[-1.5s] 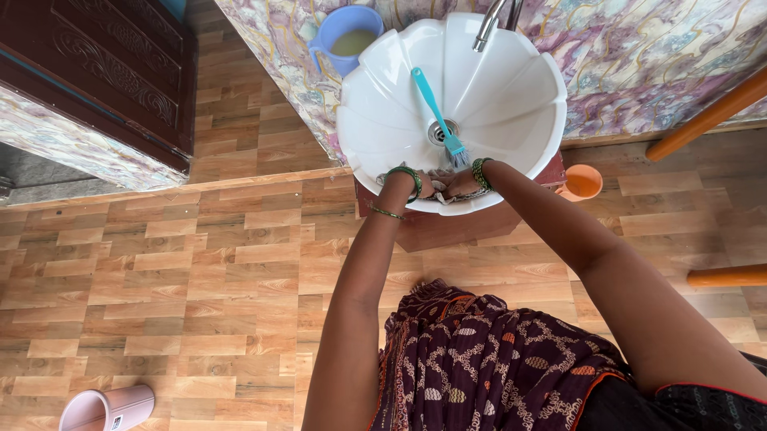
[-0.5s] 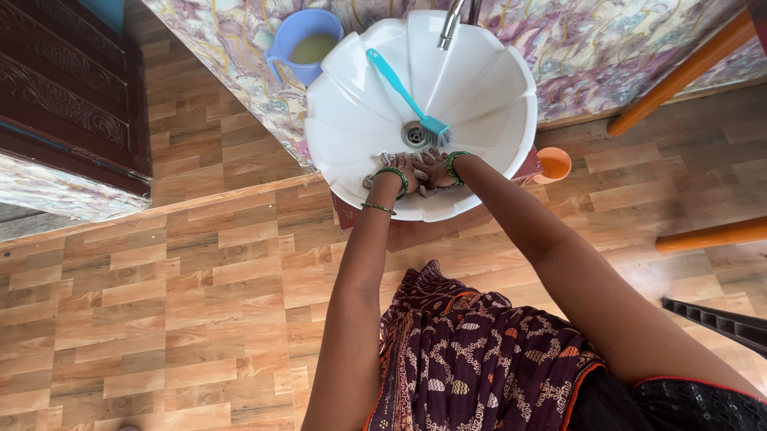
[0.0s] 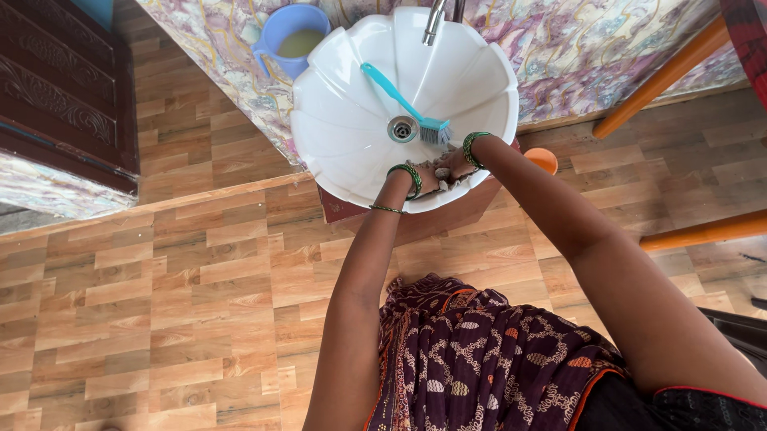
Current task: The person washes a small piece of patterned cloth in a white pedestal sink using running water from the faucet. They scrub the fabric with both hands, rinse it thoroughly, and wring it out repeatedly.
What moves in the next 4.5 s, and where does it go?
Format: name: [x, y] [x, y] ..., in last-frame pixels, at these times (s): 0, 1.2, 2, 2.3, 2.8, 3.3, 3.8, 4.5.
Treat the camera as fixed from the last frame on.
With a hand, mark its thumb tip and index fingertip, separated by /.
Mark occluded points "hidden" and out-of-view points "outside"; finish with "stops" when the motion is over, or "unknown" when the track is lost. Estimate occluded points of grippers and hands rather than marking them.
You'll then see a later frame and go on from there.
grey patterned cloth: [440, 176] [444, 180] [452, 151] [444, 147] [448, 170] [463, 149] [449, 141] [442, 135]
turquoise scrub brush: [405, 105] [405, 105] [390, 78] [383, 78] [394, 108] [394, 108] [378, 96] [377, 90]
left hand: [440, 182]/[432, 168] [442, 183]/[430, 156] [447, 160]/[433, 130] [439, 159]/[423, 130] [445, 175]/[438, 155] [466, 157]/[452, 144] [462, 152]/[430, 133] [452, 153]/[424, 129]
right hand: [450, 184]/[433, 169] [449, 184]/[429, 161] [454, 154]/[434, 136] [441, 158]/[428, 132] [454, 171]/[434, 159] [475, 149]/[455, 144] [456, 148]/[437, 136] [453, 154]/[429, 130]

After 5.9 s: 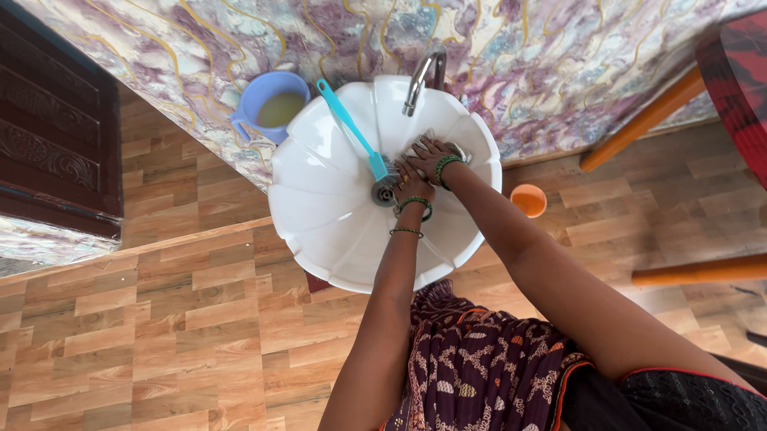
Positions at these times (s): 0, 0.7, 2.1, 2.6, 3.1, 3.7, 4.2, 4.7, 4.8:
grey patterned cloth: [428, 165] [421, 200] [425, 146] [409, 142] [409, 143] [424, 167] [416, 151] [392, 118] [393, 116]
left hand: [431, 180]/[403, 160] [428, 213]/[407, 188] [431, 162]/[411, 140] [425, 152]/[397, 131] [423, 158]/[401, 133] [439, 182]/[421, 156] [421, 171]/[403, 145] [404, 135]/[380, 114] [405, 133]/[379, 112]
right hand: [424, 177]/[407, 158] [431, 204]/[409, 192] [431, 167]/[415, 142] [421, 148]/[403, 131] [422, 163]/[407, 134] [445, 188]/[426, 158] [423, 170]/[407, 145] [403, 132]/[387, 114] [402, 131]/[388, 111]

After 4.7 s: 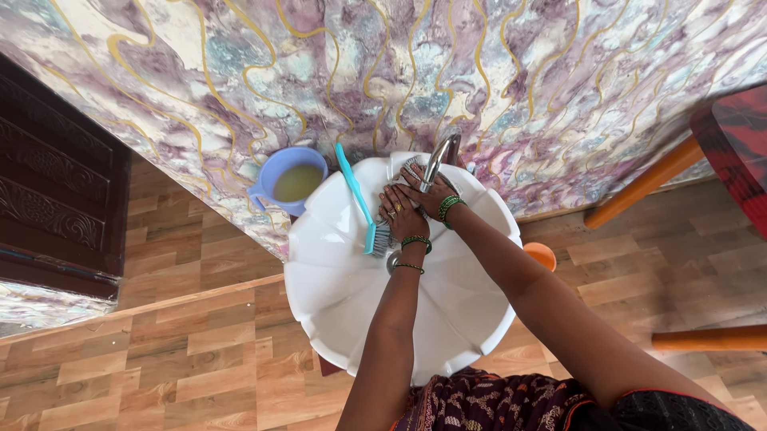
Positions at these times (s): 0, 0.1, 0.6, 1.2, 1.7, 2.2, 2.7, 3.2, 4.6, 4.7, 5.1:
grey patterned cloth: [405, 189] [406, 188] [416, 204] [447, 240] [452, 282] [446, 258] [444, 245] [436, 263] [396, 276] [396, 271] [409, 294]
left hand: [416, 205]/[393, 186] [417, 203]/[392, 185] [436, 214]/[413, 194] [459, 257]/[443, 233] [456, 296]/[450, 277] [458, 273]/[445, 250] [452, 262]/[434, 235] [446, 278]/[434, 252] [416, 288]/[403, 263] [414, 285]/[402, 260] [408, 308]/[400, 297]
right hand: [415, 203]/[400, 185] [415, 202]/[401, 183] [432, 206]/[414, 191] [462, 257]/[443, 231] [457, 296]/[442, 278] [460, 267]/[443, 247] [455, 264]/[434, 234] [453, 281]/[433, 253] [421, 286]/[402, 261] [420, 286]/[402, 259] [415, 305]/[400, 288]

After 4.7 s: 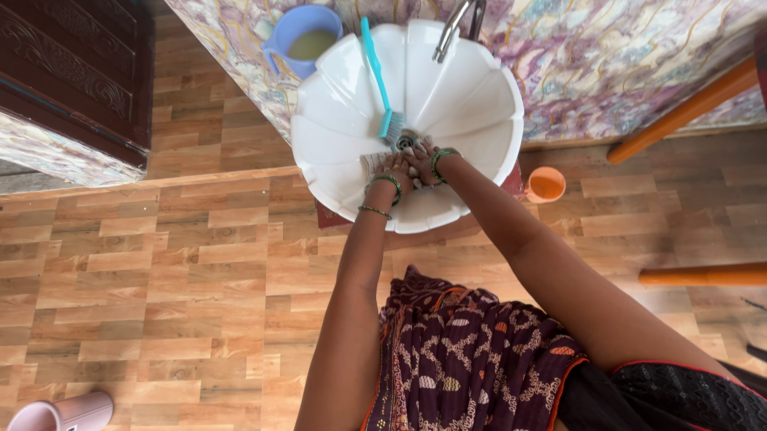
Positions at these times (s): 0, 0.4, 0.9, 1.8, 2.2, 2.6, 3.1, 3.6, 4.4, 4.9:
grey patterned cloth: [397, 165] [405, 188] [379, 193] [378, 173] [394, 185] [397, 190] [394, 169] [396, 167] [372, 183] [359, 158]
left hand: [412, 181]/[405, 157] [401, 197]/[396, 189] [377, 196]/[371, 186] [379, 180]/[376, 157] [389, 195]/[381, 191] [394, 196]/[388, 190] [399, 175]/[393, 157] [404, 177]/[398, 152] [363, 186]/[362, 182] [364, 163]/[363, 145]
right hand: [418, 183]/[405, 156] [409, 199]/[399, 183] [383, 207]/[367, 191] [395, 193]/[376, 160] [405, 199]/[401, 194] [412, 195]/[402, 191] [412, 186]/[396, 158] [411, 186]/[402, 155] [375, 197]/[362, 174] [369, 178]/[365, 147]

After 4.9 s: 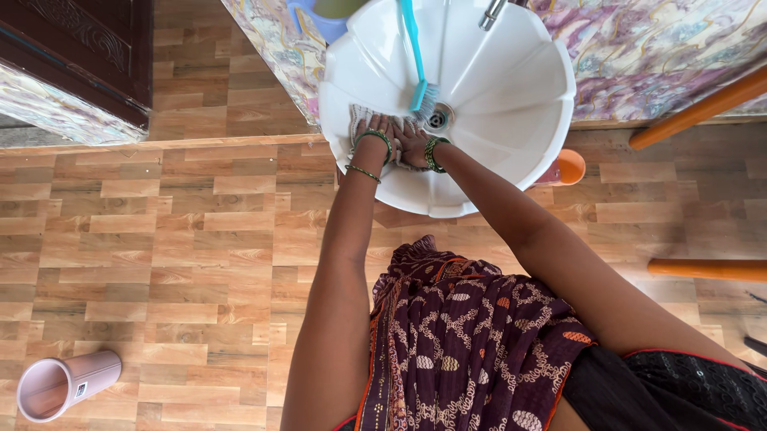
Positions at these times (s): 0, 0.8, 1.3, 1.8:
grey patterned cloth: [386, 135] [389, 155] [360, 127] [367, 107]
left hand: [391, 141]/[390, 122] [393, 160]/[390, 140] [374, 137]/[366, 114] [382, 114]/[376, 89]
right hand: [396, 157]/[392, 124] [405, 179]/[387, 143] [370, 152]/[366, 118] [380, 123]/[379, 90]

